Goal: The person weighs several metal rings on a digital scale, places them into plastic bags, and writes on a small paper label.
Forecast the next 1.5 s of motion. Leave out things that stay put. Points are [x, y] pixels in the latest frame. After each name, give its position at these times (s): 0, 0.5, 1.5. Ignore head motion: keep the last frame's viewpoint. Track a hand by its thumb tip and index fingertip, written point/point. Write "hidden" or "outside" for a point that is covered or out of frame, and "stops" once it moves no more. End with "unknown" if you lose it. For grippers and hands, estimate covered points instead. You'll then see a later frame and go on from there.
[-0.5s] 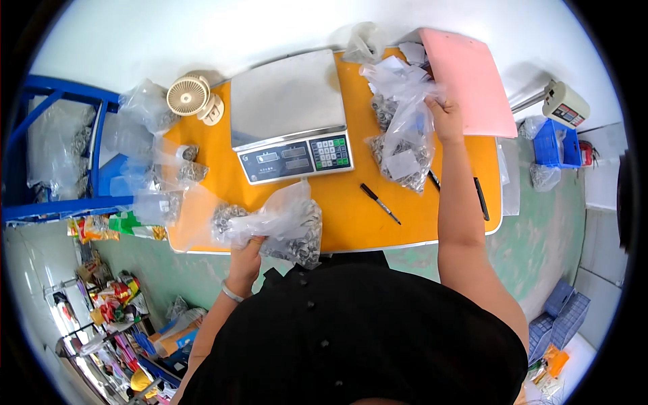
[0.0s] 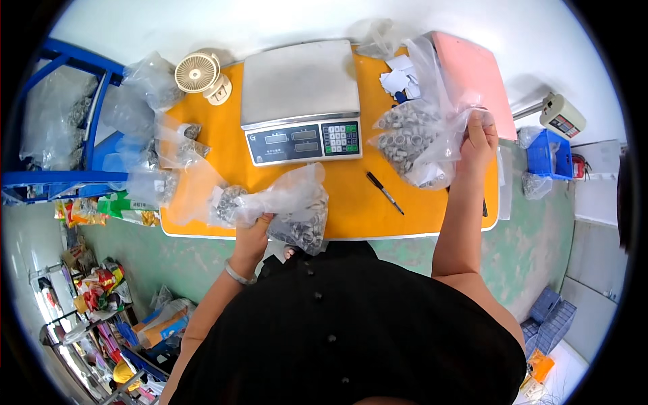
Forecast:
clear plastic bag of metal rings: [296, 213] [298, 211] [269, 206]
bunch of clear bags of metal parts: [419, 137] [353, 228] [326, 195]
left hand: [270, 208]/[274, 198] [280, 192]/[282, 179] [325, 208]/[324, 192]
right hand: [473, 112]/[468, 108] [376, 184]/[371, 185] [295, 220]/[295, 213]

